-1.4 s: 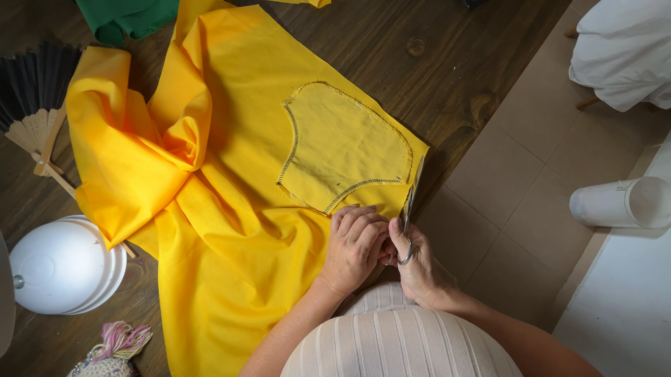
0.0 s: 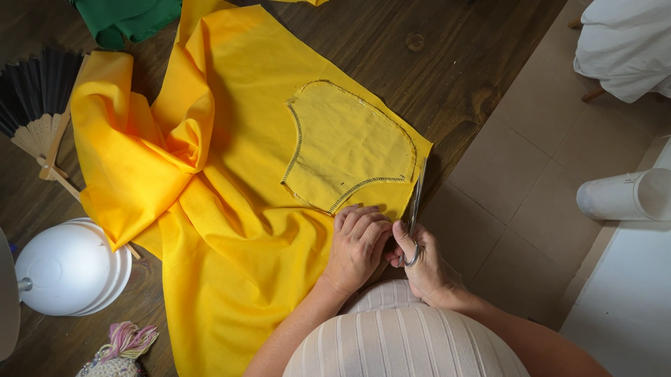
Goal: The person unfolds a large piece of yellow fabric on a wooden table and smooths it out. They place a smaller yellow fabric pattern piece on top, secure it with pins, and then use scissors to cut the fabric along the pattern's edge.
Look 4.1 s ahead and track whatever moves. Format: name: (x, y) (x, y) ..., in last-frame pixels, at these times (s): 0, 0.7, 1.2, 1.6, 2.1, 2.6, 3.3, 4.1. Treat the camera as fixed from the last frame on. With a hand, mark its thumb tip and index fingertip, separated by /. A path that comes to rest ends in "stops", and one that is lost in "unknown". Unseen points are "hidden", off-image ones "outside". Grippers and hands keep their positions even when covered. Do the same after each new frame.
metal scissors: (414, 212) (421, 194) (422, 201) (423, 206) (422, 206) (424, 204) (428, 192) (431, 195)
left hand: (393, 229)/(390, 229) (393, 231)/(390, 231) (393, 231)/(388, 231) (379, 236)/(374, 222) (378, 253)/(321, 208) (378, 254)/(318, 208) (376, 254)/(314, 211) (375, 259)/(314, 214)
right hand: (398, 220)/(395, 239) (405, 203)/(406, 225) (404, 211)/(406, 228) (409, 221)/(409, 233) (406, 224)/(408, 233) (411, 224)/(413, 231) (416, 217)/(420, 222) (426, 226)/(431, 221)

